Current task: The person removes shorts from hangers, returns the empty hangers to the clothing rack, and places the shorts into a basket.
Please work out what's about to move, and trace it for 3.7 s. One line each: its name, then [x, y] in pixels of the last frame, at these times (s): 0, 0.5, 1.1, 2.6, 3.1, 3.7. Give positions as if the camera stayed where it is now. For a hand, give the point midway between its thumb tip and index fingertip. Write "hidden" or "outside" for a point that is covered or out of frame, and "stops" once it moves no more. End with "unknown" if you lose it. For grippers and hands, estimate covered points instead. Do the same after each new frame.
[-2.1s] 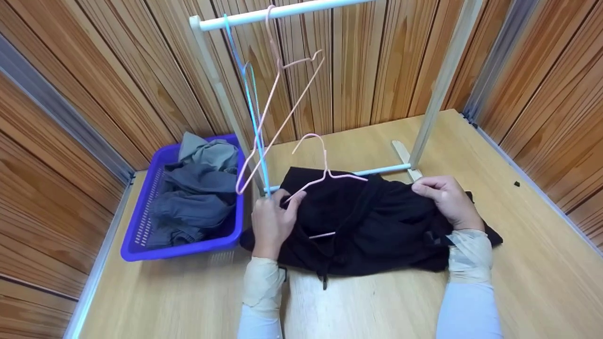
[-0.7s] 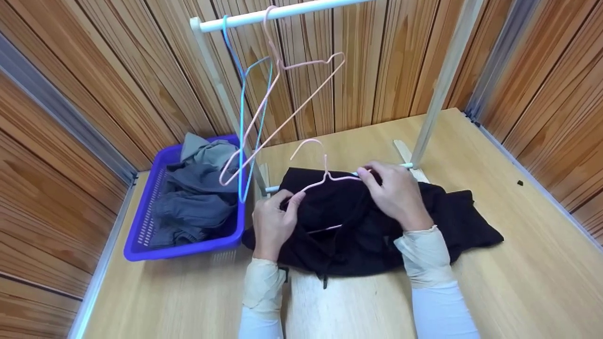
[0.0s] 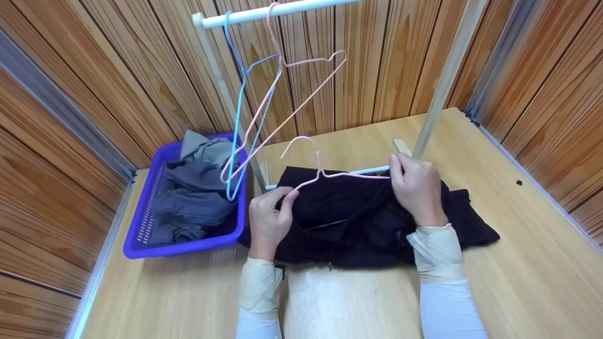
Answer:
pink wire hanger: [321, 181] [324, 181] [322, 178] [336, 181] [339, 182] [328, 181]
left hand: [301, 193] [303, 192] [302, 191] [315, 193] [318, 193] [310, 190]
right hand: [402, 168] [428, 164] [413, 166] [442, 162] [445, 164] [450, 162]

